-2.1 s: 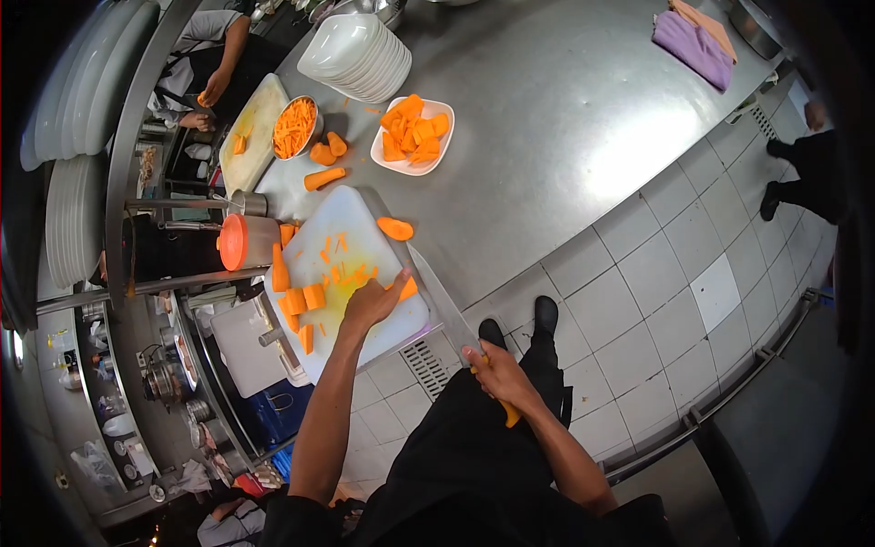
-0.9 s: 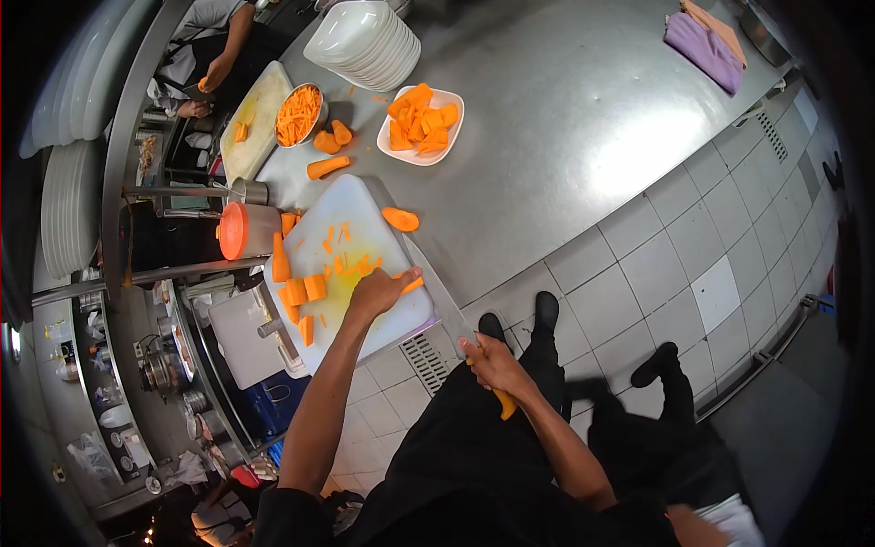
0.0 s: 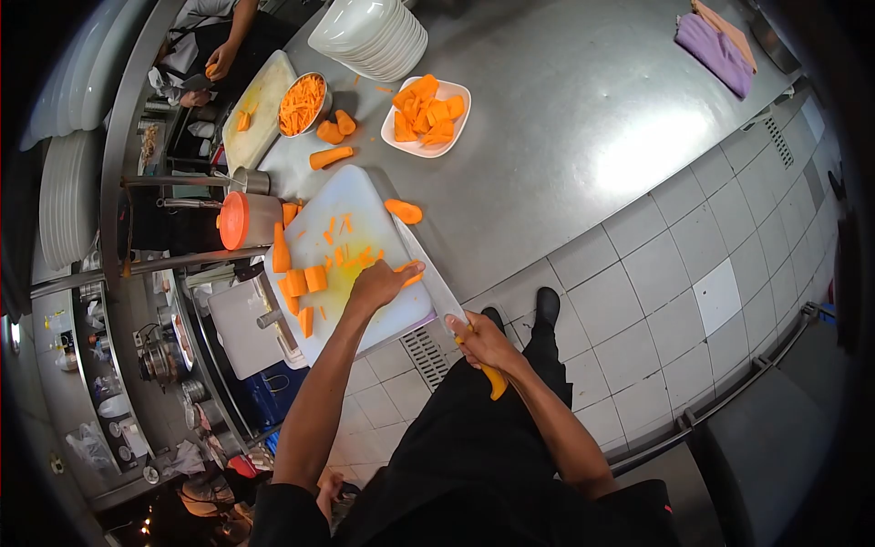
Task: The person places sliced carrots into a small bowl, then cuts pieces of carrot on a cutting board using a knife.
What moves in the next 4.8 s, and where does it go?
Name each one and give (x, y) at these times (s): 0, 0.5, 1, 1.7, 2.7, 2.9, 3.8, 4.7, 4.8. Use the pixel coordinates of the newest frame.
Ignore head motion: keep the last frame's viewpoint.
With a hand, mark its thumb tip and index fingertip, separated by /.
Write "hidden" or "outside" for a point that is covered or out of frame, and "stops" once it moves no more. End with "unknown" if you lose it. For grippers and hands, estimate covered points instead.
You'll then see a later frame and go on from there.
large knife with yellow handle: (448, 306) (443, 306) (437, 302) (441, 318) (444, 332) (440, 326) stops
left hand: (424, 266)/(385, 284) (411, 274)/(385, 299) (414, 275)/(382, 291) (417, 279)/(386, 293) (419, 283)/(386, 296) (420, 284)/(386, 297) (421, 286)/(388, 295) (411, 284)/(391, 294) (412, 284)/(391, 295)
right hand: (448, 317)/(454, 335) (443, 316)/(443, 330) (438, 317)/(445, 334) (445, 339)/(452, 354) (448, 351)/(454, 368) (442, 342)/(450, 358) (432, 330)/(439, 340) (440, 346)/(447, 359) (437, 342)/(444, 355)

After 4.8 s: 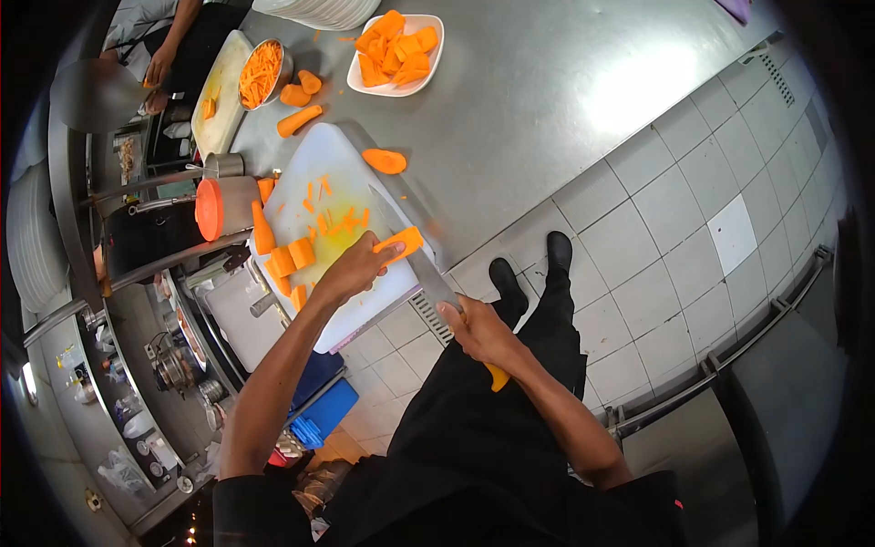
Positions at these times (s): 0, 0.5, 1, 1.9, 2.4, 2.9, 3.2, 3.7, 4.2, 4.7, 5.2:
large knife with yellow handle: (439, 291) (430, 286) (444, 300) (466, 324) (472, 316) (468, 303) (463, 299) (451, 289) (451, 283) (394, 277) (454, 257)
wedge-shaped carrot piece: (399, 245) (399, 241) (401, 248) (398, 248) (398, 249) (399, 247) (400, 246) (399, 245) (400, 246) (348, 228) (375, 256)
left hand: (404, 242)/(383, 258) (405, 244)/(381, 256) (401, 238)/(380, 263) (405, 240)/(384, 261) (407, 241)/(383, 260) (405, 242)/(382, 259) (407, 242)/(384, 259) (404, 240)/(383, 260) (404, 239)/(382, 261) (361, 223)/(322, 202) (381, 270)/(360, 237)
right hand: (442, 306)/(452, 319) (432, 299)/(439, 303) (451, 318)/(458, 317) (476, 344)/(480, 356) (482, 334)/(489, 346) (479, 319)/(489, 336) (472, 311)/(482, 331) (454, 300)/(464, 318) (456, 295)/(454, 310) (402, 291)/(418, 304) (453, 275)/(474, 289)

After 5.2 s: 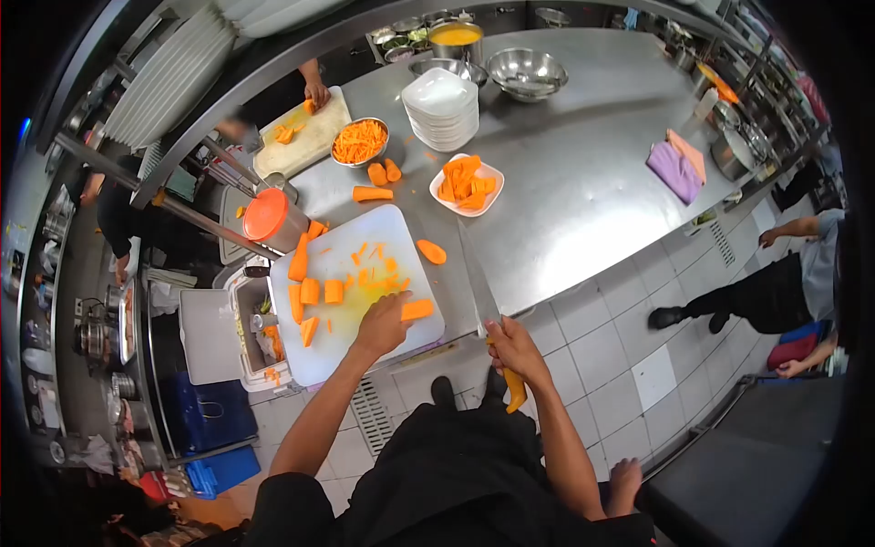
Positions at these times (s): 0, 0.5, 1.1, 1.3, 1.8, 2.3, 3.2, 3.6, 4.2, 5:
large knife with yellow handle: (488, 313) (483, 330) (471, 329) (474, 329) (479, 345) (471, 355) (474, 356) (473, 354) (464, 339) (460, 341)
wedge-shaped carrot piece: (414, 309) (383, 294) (354, 299) (364, 300) (423, 303) (431, 298) stops
left hand: (415, 320)/(408, 292) (382, 307)/(378, 278) (358, 298)/(342, 274) (375, 302)/(356, 288) (427, 295)/(402, 297) (437, 295)/(418, 310) (444, 294)/(420, 309) (443, 294)/(416, 305) stops
right hand: (486, 323)/(492, 337) (485, 340)/(492, 354) (471, 341)/(480, 352) (474, 342)/(483, 353) (478, 358)/(477, 373) (475, 367)/(464, 375) (482, 365)/(471, 374) (482, 364)/(472, 376) (471, 346)/(462, 359) (466, 348)/(459, 362)

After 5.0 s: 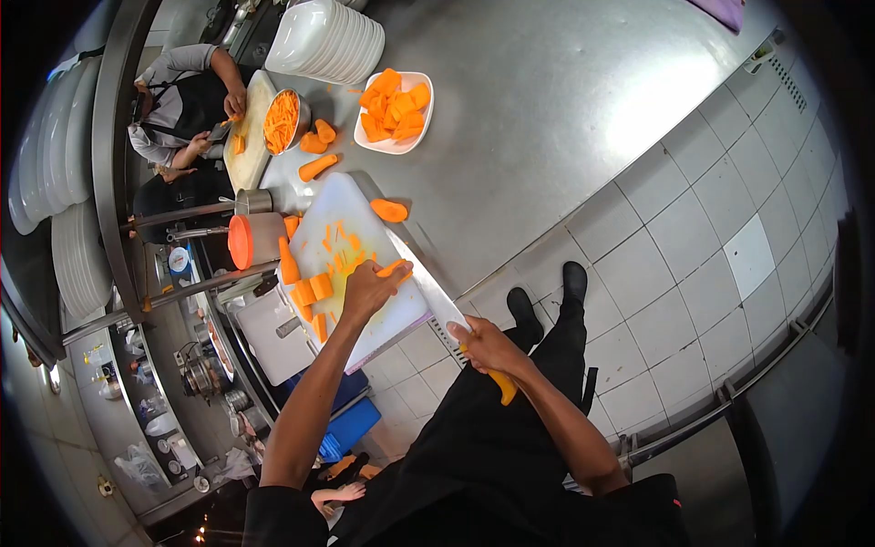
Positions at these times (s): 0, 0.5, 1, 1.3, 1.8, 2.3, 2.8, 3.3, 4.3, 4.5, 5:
large knife with yellow handle: (446, 313) (433, 294) (438, 314) (432, 305) (424, 304) (422, 298) (424, 306) (421, 304) (396, 343) (396, 343) (405, 344)
wedge-shaped carrot piece: (395, 271) (391, 274) (391, 279) (391, 278) (390, 278) (389, 279) (389, 279) (388, 279) (340, 284) (342, 284) (353, 282)
left hand: (410, 265)/(386, 283) (400, 269)/(388, 290) (396, 275)/(382, 298) (397, 276)/(381, 299) (398, 276)/(381, 299) (398, 276)/(382, 293) (397, 277)/(382, 292) (395, 275)/(379, 298) (331, 269)/(352, 291) (335, 270)/(356, 292) (343, 269)/(361, 281)
right hand: (450, 325)/(455, 335) (433, 302)/(443, 315) (441, 328)/(448, 339) (433, 319)/(442, 331) (421, 311)/(430, 325) (417, 306)/(430, 316) (422, 317)/(431, 328) (415, 312)/(426, 324) (398, 360)/(409, 361) (397, 358)/(406, 360) (407, 360)/(415, 356)

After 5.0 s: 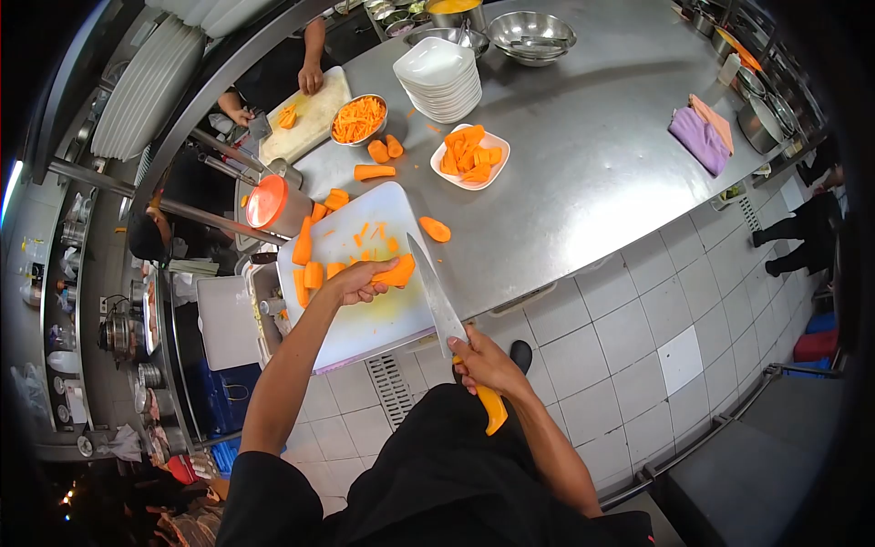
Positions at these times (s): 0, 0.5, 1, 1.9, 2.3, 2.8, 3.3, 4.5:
large knife with yellow handle: (448, 328) (447, 330) (452, 336) (442, 332) (443, 331) (445, 332) (463, 353) (481, 354)
wedge-shaped carrot piece: (395, 272) (404, 277) (415, 287) (417, 288) (416, 287) (421, 292) (426, 295) (435, 290)
left hand: (396, 256)/(399, 275) (409, 271)/(389, 293) (422, 286)/(392, 304) (423, 285)/(398, 299) (424, 288)/(397, 300) (426, 286)/(397, 303) (435, 289)/(406, 304) (445, 285)/(417, 304)
right hand: (452, 340)/(449, 343) (452, 344)/(453, 350) (456, 349)/(455, 359) (446, 344)/(442, 359) (445, 339)/(440, 352) (446, 338)/(442, 347) (465, 364)/(458, 375) (485, 363)/(480, 377)

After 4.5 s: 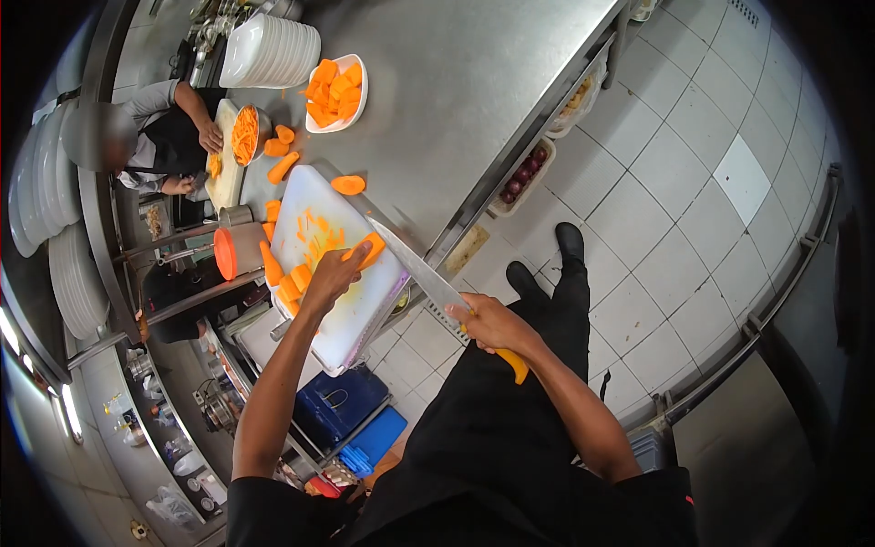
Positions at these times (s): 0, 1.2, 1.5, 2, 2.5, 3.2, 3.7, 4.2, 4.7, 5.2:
large knife with yellow handle: (444, 295) (432, 288) (422, 280) (410, 274) (420, 264) (350, 289) (334, 308) (343, 296) (299, 311) (322, 236)
wedge-shaped carrot piece: (366, 250) (368, 251) (367, 252) (367, 252) (365, 252) (264, 312) (243, 340) (326, 287) stops
left hand: (369, 241)/(360, 272) (370, 244)/(363, 262) (370, 245)/(362, 263) (367, 240)/(361, 266) (360, 250)/(361, 266) (255, 328)/(246, 307) (242, 361)/(211, 345) (326, 303)/(304, 294) (269, 266)/(238, 265) (255, 311)/(253, 297)
right hand: (450, 306)/(461, 320) (438, 299)/(451, 313) (429, 289)/(444, 307) (414, 284)/(426, 299) (421, 279)/(424, 292) (360, 314)/(379, 316) (344, 339)/(366, 344) (353, 323)/(373, 321) (308, 333)/(326, 331) (349, 263)/(335, 232)

